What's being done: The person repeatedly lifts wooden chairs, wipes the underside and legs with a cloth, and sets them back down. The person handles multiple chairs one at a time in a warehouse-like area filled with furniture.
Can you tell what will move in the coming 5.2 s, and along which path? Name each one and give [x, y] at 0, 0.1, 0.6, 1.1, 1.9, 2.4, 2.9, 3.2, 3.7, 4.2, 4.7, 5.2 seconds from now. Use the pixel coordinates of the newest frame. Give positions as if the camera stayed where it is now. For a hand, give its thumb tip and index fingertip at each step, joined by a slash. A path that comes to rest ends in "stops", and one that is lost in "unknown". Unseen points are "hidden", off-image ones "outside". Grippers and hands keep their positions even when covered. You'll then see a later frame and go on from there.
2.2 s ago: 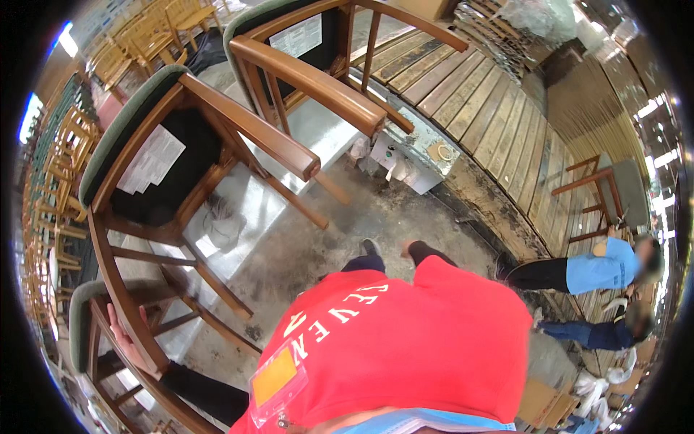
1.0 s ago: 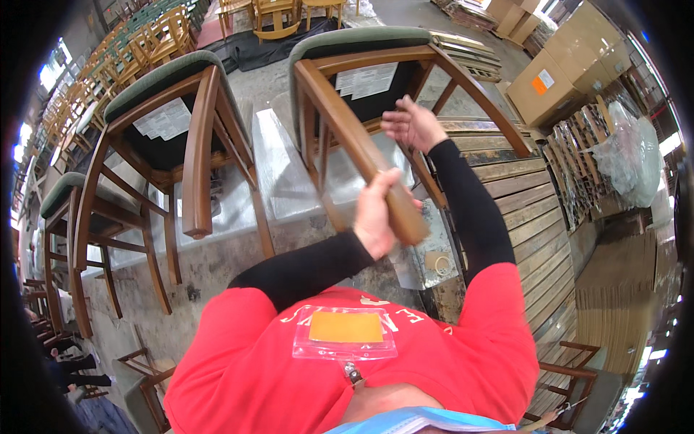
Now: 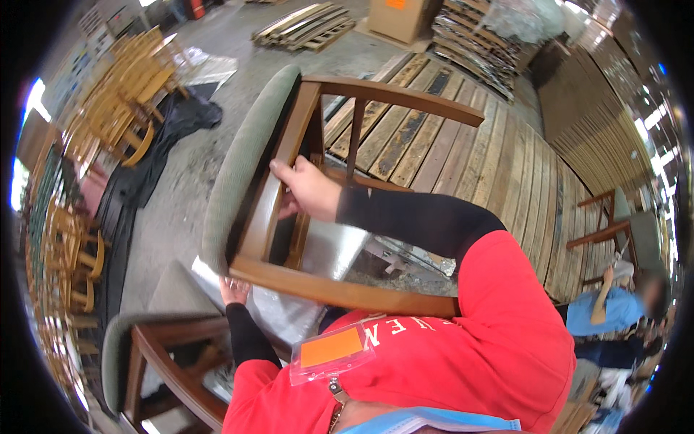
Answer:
wooden chair with green cushion: [284, 195] [280, 188] [322, 165] [472, 82] [486, 86] [479, 90] stops
wooden chair with green cushion: [168, 363] [168, 363] [168, 363] [168, 363] [168, 363] [168, 363] [166, 368] [167, 364] [214, 292] [263, 234] [274, 239] [259, 263]
left hand: [213, 263]/[229, 266] [211, 256]/[224, 251] [215, 247]/[222, 240] [331, 10]/[326, 7] [437, 42]/[420, 32] [340, 343]/[351, 353] outside outside outside [302, 402]/[283, 407] [316, 407]/[298, 409] outside/[369, 426]
right hand: [272, 161]/[271, 167] [273, 167]/[286, 157] [363, 118]/[361, 126] [510, 78]/[499, 75] [495, 118]/[488, 117] [418, 228]/[424, 233] [201, 399]/[209, 402] [211, 389]/[218, 384] [337, 249]/[324, 258] [397, 143]/[379, 161] [410, 153]/[394, 173] [432, 160]/[423, 171]

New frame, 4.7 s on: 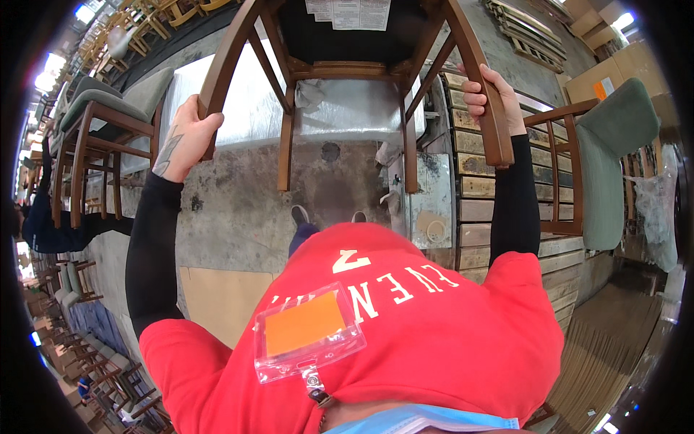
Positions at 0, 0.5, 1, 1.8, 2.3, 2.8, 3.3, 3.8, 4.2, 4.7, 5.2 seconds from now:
wooden chair with green cushion: [347, 38] [322, 36] stops
wooden chair with green cushion: [108, 130] [108, 130] [89, 152] [101, 130] [137, 104] [189, 60] [195, 57] [164, 62] [180, 70] [195, 58] [161, 66]
gray cloth: [311, 95] hidden hidden hidden hidden hidden hidden [300, 99] [334, 146] [251, 195] [236, 82]
left hand: [218, 114]/[210, 111] [193, 198]/[212, 206] [74, 229]/[82, 240] [62, 214]/[62, 210] [80, 207]/[81, 201] [95, 145]/[97, 146] [94, 145]/[97, 144] [84, 157]/[89, 149] [90, 158]/[94, 151] [96, 137]/[99, 136] [87, 162]/[92, 149]
right hand: [484, 65]/[460, 69] [499, 127]/[485, 128] [218, 190]/[232, 193] [74, 175]/[87, 160] [129, 106]/[136, 106] [193, 47]/[192, 53] [247, 136]/[248, 143] [292, 108]/[293, 94] [317, 125]/[315, 130] [237, 203]/[239, 191] [153, 120]/[168, 64]

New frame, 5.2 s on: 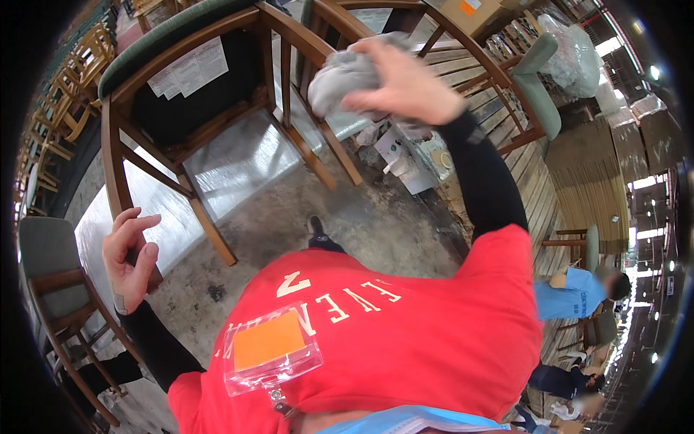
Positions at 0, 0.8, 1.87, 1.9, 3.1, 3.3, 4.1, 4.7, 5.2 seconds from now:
wooden chair with green cushion: [201, 92] [188, 104] [192, 108] [194, 107] [194, 101] stops
gray cloth: [347, 78] [335, 77] [263, 63] [266, 67] [97, 183] [140, 188] [143, 148] [147, 156] [157, 196]
left hand: [152, 250]/[155, 220] [154, 240]/[153, 248] [154, 257]/[151, 267] [153, 259]/[151, 268] [119, 278]/[81, 262] [113, 280]/[85, 257] [120, 272]/[94, 254] [123, 282]/[95, 253] [124, 290]/[102, 266]
right hand: [350, 99]/[361, 45] [341, 94]/[351, 63] [252, 76]/[284, 55] [254, 78]/[284, 57] [99, 189]/[97, 174] [143, 177]/[132, 165] [135, 160]/[132, 134] [157, 157]/[149, 151] [148, 201]/[149, 175]

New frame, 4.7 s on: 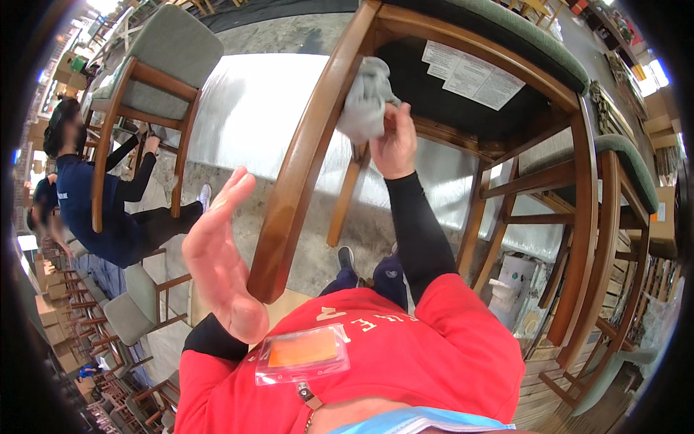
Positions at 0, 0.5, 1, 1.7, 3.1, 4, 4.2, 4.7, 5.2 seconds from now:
gray cloth: [367, 100] [334, 132] [360, 73] [549, 170] [547, 149] [518, 111] [492, 152] [484, 163] [520, 87]
left hand: [246, 320]/[220, 200] [237, 319]/[217, 216] [237, 327]/[242, 236] [320, 265]/[327, 180] [330, 223]/[332, 163] [346, 231]/[334, 177] [350, 233]/[341, 175] [348, 228]/[342, 164] [331, 228]/[350, 170]
right hand: [376, 113]/[372, 96] [321, 126]/[345, 107] [317, 94]/[355, 66] [537, 169]/[544, 160] [538, 154]/[545, 151] [507, 120]/[550, 116] [490, 158]/[517, 154] [481, 162]/[500, 164] [506, 73]/[549, 91]

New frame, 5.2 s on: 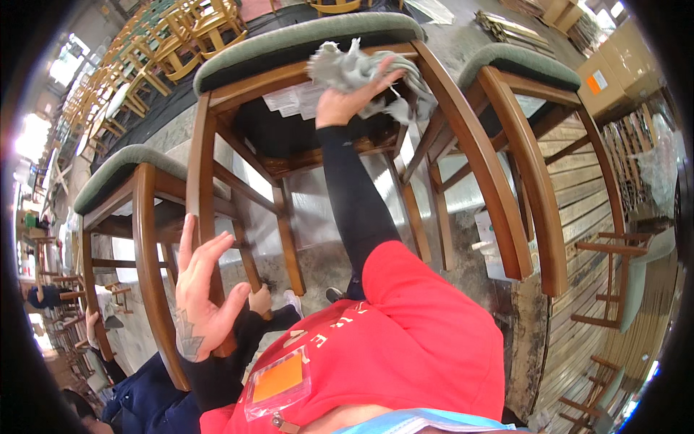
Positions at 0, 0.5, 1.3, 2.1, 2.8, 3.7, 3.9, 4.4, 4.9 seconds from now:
gray cloth: [363, 76] [383, 58] [241, 105] [255, 140] [237, 168] [274, 169] [276, 173] [283, 176] [275, 176]
left hand: [242, 290]/[230, 244] [254, 285]/[239, 239] [253, 282]/[234, 240] [257, 290]/[234, 252] stops
right hand: [345, 73]/[392, 60] [350, 72]/[370, 54] [248, 147]/[233, 133] [256, 133]/[234, 135] [258, 187]/[242, 177] [282, 180]/[279, 159] [287, 181]/[280, 164] [292, 177]/[285, 165] [282, 168]/[273, 161]

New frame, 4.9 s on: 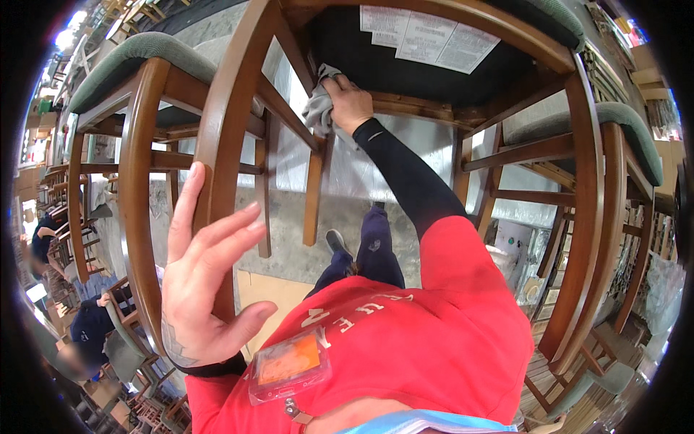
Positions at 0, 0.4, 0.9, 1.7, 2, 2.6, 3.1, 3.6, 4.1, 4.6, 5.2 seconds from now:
gray cloth: [322, 103] [322, 100] [349, 96] [454, 104] [450, 115] [451, 108] [447, 117] [463, 101] [529, 62] outside outside
left hand: [283, 298]/[259, 232] [274, 297]/[254, 227] [275, 300]/[251, 222] [259, 291]/[237, 211] [260, 288]/[236, 209] [261, 288]/[238, 211] [263, 286]/[238, 210] [251, 279]/[244, 211] [245, 269]/[259, 211] [264, 261]/[270, 208] [262, 261]/[228, 177]
right hand: [333, 96]/[325, 85] [336, 97]/[330, 85] [357, 114]/[358, 91] [445, 125]/[456, 102] [455, 124]/[475, 121] [454, 122]/[473, 115] [451, 127]/[465, 122] [488, 103]/[501, 100] [531, 64]/[538, 64] [324, 1]/outside [272, 18]/outside

